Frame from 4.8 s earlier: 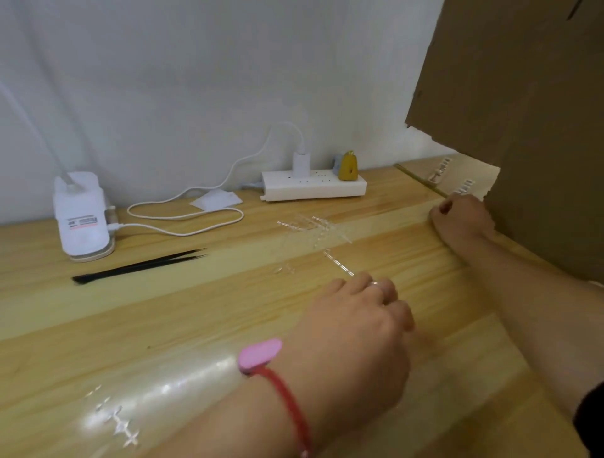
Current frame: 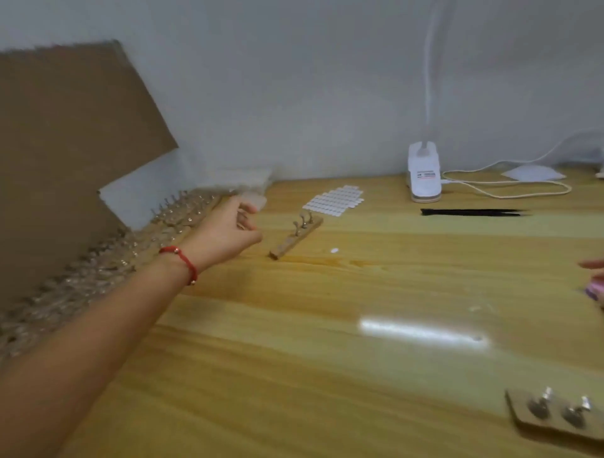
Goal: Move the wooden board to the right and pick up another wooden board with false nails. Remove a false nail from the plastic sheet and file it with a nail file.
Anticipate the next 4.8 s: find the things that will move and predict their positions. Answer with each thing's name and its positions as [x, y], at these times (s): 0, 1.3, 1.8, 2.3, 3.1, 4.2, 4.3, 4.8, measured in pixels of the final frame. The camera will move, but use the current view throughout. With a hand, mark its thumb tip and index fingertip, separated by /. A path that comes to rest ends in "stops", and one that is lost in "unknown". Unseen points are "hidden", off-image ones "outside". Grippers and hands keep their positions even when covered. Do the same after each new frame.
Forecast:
wooden board with five metal pins: [571, 417] [571, 417] [571, 417] [571, 417] outside [585, 447] stops
clear plastic sheet of false nails: hidden hidden hidden hidden [599, 263] [559, 323] [561, 323] [572, 331]

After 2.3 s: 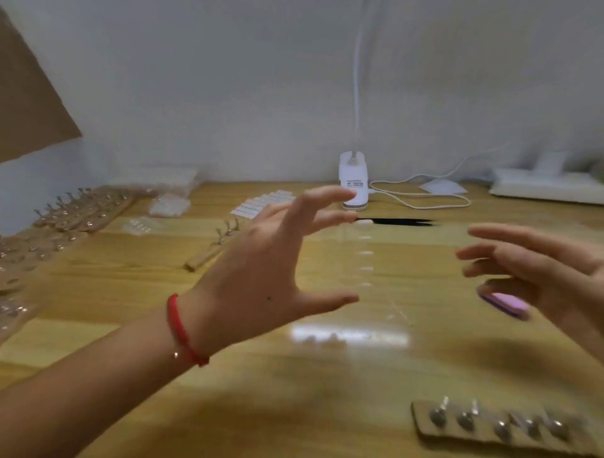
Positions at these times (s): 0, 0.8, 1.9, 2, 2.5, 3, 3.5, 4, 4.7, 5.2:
wooden board with five metal pins: [503, 430] [502, 430] [454, 444] stops
clear plastic sheet of false nails: hidden [464, 266] [435, 324] [436, 325] [444, 332] [445, 339] [453, 346] [439, 366] stops
purple and pink oval nail file: [505, 303] [505, 303] [505, 303] [505, 303] [505, 303] [505, 303] [505, 303] [505, 303] [428, 309] [425, 317]
single clear false nail: hidden hidden hidden hidden hidden [421, 310] [420, 317] [403, 295] [405, 298] [411, 312]

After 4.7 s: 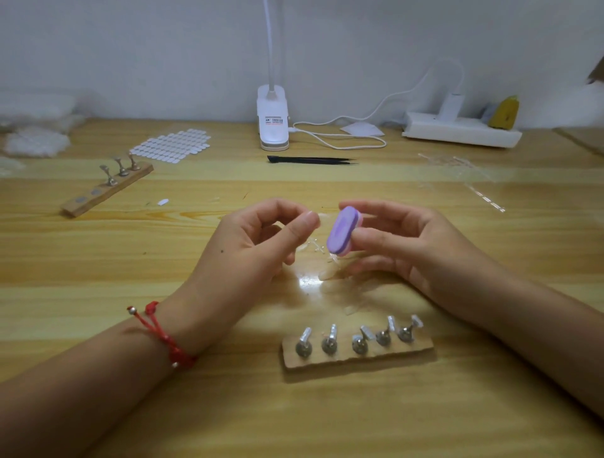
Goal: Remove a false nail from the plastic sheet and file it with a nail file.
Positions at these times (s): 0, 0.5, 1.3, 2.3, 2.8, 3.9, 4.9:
purple and pink oval nail file: [344, 230] [341, 238] [352, 223] [352, 222] [346, 228] [357, 214] [337, 242]
single clear false nail: [321, 218] [327, 232] [336, 237] [335, 235] [332, 230] [339, 248] [321, 226]
left hand: [317, 217]/[320, 227] [331, 230]/[334, 243] [334, 230]/[331, 246] [334, 232]/[332, 246] [332, 231]/[330, 243] [341, 241]/[334, 253] [321, 223]/[320, 236]
right hand: [359, 241]/[336, 210] [356, 242]/[332, 212] [362, 229]/[340, 207] [363, 230]/[342, 208] [358, 234]/[338, 210] [366, 228]/[345, 202] [343, 249]/[325, 213]

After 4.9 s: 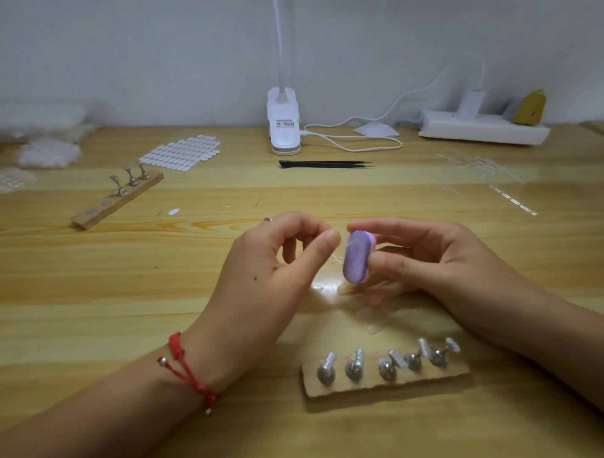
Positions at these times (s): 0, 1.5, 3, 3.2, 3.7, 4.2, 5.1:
purple and pink oval nail file: [359, 256] [371, 235] [366, 249] [365, 249] [366, 240] [358, 247] [373, 230]
single clear false nail: [340, 237] [347, 249] [354, 256] [357, 269] [346, 238] [342, 234] [343, 245]
left hand: [339, 234]/[338, 248] [350, 246]/[347, 258] [357, 251]/[351, 264] [369, 265]/[359, 279] [346, 236]/[347, 247] [344, 229]/[345, 240] [340, 238]/[340, 256]
right hand: [365, 263]/[344, 223] [385, 238]/[358, 204] [381, 248]/[351, 220] [376, 244]/[351, 220] [386, 241]/[358, 214] [383, 250]/[354, 226] [391, 235]/[363, 216]

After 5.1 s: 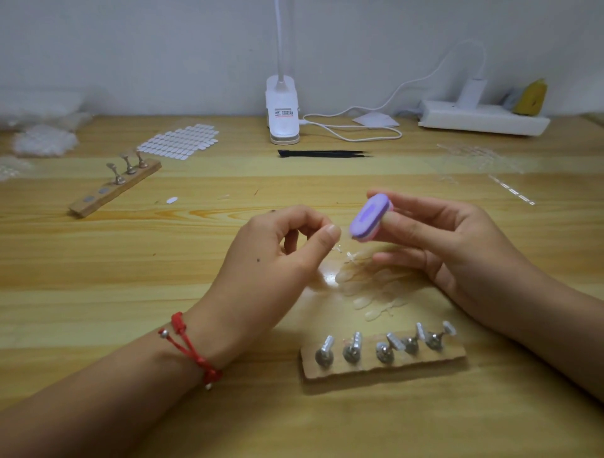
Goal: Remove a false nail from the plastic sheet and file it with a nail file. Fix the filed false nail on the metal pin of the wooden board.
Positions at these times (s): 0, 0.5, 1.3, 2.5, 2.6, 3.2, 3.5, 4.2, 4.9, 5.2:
purple and pink oval nail file: [371, 217] [354, 244] [354, 245] [371, 218] [359, 236] [356, 240] [359, 234] [422, 234] [413, 229] [414, 236]
single clear false nail: [341, 232] [336, 227] [334, 221] [354, 241] [341, 222] [335, 224] [339, 230] [352, 224] [363, 232] [368, 245]
left hand: [339, 226]/[338, 243] [338, 225]/[337, 242] [333, 220]/[333, 238] [352, 230]/[347, 248] [344, 219]/[341, 240] [335, 223]/[334, 238] [341, 228]/[338, 245] [354, 224]/[360, 233] [370, 243]/[358, 227] [372, 254]/[365, 223]
right hand: [389, 222]/[361, 204] [372, 243]/[344, 219] [373, 242]/[343, 214] [387, 224]/[357, 204] [381, 235]/[350, 211] [375, 240]/[348, 215] [378, 235]/[352, 211] [390, 211]/[390, 227] [366, 236]/[363, 243] [376, 253]/[370, 268]

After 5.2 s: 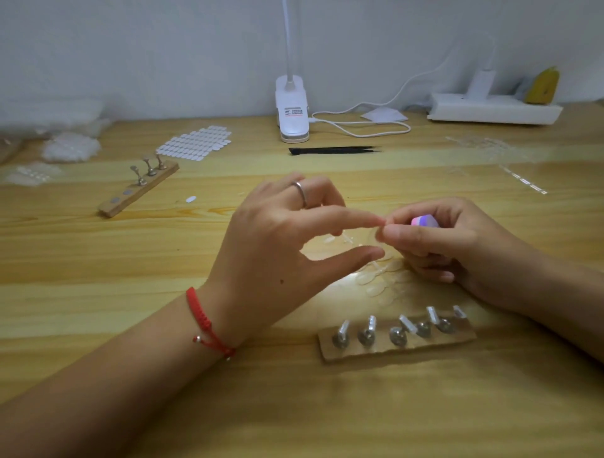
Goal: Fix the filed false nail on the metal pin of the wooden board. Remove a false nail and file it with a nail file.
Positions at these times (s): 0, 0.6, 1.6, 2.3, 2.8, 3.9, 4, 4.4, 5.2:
clear plastic sheet of false nails: [380, 271] [380, 271] [380, 271] [380, 271] [380, 271] [392, 259] [394, 256] [393, 239] [387, 229]
purple and pink oval nail file: [425, 224] [442, 235] [440, 240] [440, 240] [453, 225] [458, 218] [458, 217] [459, 218] [437, 209]
single clear false nail: [380, 235] [334, 304] [346, 325] stops
left hand: [385, 242]/[377, 214] [332, 343]/[352, 295] [345, 356]/[365, 311] unknown
right hand: [388, 242]/[383, 256] [409, 216]/[413, 237] [411, 224]/[400, 239] [410, 224]/[398, 239] [409, 202]/[405, 220] [412, 190]/[409, 206] [414, 189]/[410, 205] [411, 192]/[414, 206] [391, 227]/[377, 179]

